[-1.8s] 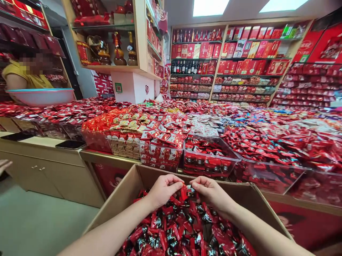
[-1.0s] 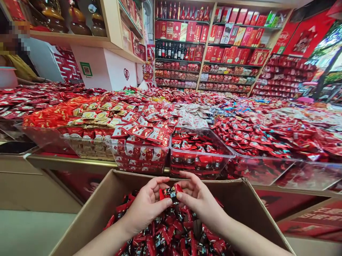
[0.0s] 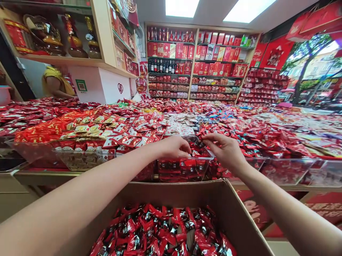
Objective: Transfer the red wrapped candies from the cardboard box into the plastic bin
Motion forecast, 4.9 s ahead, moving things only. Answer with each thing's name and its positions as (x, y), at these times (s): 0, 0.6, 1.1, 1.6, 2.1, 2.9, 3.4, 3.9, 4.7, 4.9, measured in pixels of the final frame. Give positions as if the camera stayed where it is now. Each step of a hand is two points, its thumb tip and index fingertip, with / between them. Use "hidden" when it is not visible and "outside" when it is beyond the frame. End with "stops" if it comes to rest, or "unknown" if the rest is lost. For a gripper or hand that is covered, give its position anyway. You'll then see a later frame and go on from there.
left hand: (188, 156)/(190, 155) (202, 154)/(196, 159) (188, 150)/(189, 150) (180, 153)/(184, 151) (187, 156)/(183, 156) (192, 157)/(185, 163) (189, 156)/(184, 161) (195, 154)/(189, 154) (191, 155)/(185, 159) (190, 155)/(185, 157)
right hand: (206, 140)/(202, 139) (212, 143)/(207, 141) (207, 145)/(200, 147) (192, 165)/(193, 165) (192, 164)/(189, 161) (189, 149)/(190, 153) (198, 157)/(192, 157) (199, 156)/(195, 157) (198, 155)/(192, 157) (198, 155)/(192, 158)

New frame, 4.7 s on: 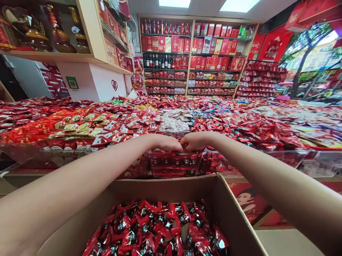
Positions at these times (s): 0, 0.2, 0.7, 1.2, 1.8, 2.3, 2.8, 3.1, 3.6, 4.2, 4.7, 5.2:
red and black wrapped candy: hidden hidden hidden hidden hidden hidden hidden (190, 133) (197, 141) (193, 146) hidden hidden
left hand: (181, 151)/(176, 156) (181, 151)/(176, 154) (180, 151)/(174, 155) (181, 152)/(176, 157) (183, 151)/(176, 156) (184, 151)/(179, 155) (185, 150)/(180, 154) (200, 144)/(198, 137) (188, 147)/(194, 140) (188, 154)/(187, 153) (188, 153)/(187, 154) (177, 153)/(182, 153)
right hand: (189, 151)/(184, 154) (190, 151)/(184, 154) (190, 152)/(185, 155) (190, 151)/(191, 153) (191, 153)/(188, 155) (190, 154)/(187, 156) (187, 139)/(194, 141) (188, 124)/(196, 131) (198, 136)/(198, 138) (199, 146)/(195, 146) (199, 152)/(194, 153) (198, 153)/(189, 152)

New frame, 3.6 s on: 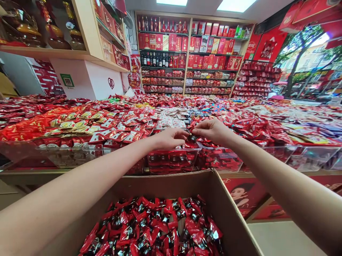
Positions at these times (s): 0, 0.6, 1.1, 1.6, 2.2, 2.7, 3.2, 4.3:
left hand: (184, 144)/(190, 137) (184, 150)/(183, 150) (184, 150)/(184, 151) (173, 149)/(178, 150) (175, 153)/(178, 151) (173, 152)/(178, 152) (177, 150)/(178, 150) (175, 154)/(186, 148)
right hand: (193, 132)/(193, 135) (194, 142)/(191, 142) (194, 149)/(190, 149) (194, 149)/(185, 149) (192, 148)/(185, 150) (191, 151)/(184, 151) (192, 149)/(189, 149) (194, 150)/(188, 152)

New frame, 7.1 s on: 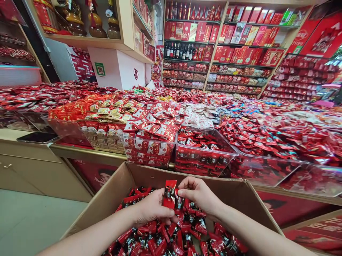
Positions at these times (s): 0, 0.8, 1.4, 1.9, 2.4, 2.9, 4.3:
red and black wrapped candy: (180, 201) (181, 193) (180, 196) (188, 172) hidden hidden hidden
red and black wrapped candy: (169, 194) (170, 187) (166, 195) (155, 183) (161, 190) (158, 186) (171, 186)
left hand: (176, 215)/(179, 195) (169, 191)/(173, 185) (174, 206)/(172, 199) (166, 184)/(162, 187) (169, 197)/(166, 196) (166, 195)/(165, 189) (170, 193)/(166, 186)
right hand: (178, 192)/(180, 189) (181, 195)/(181, 185) (182, 203)/(181, 194) (201, 173)/(202, 172) (201, 139)/(205, 141) (200, 142)/(205, 144) (176, 178)/(175, 182)

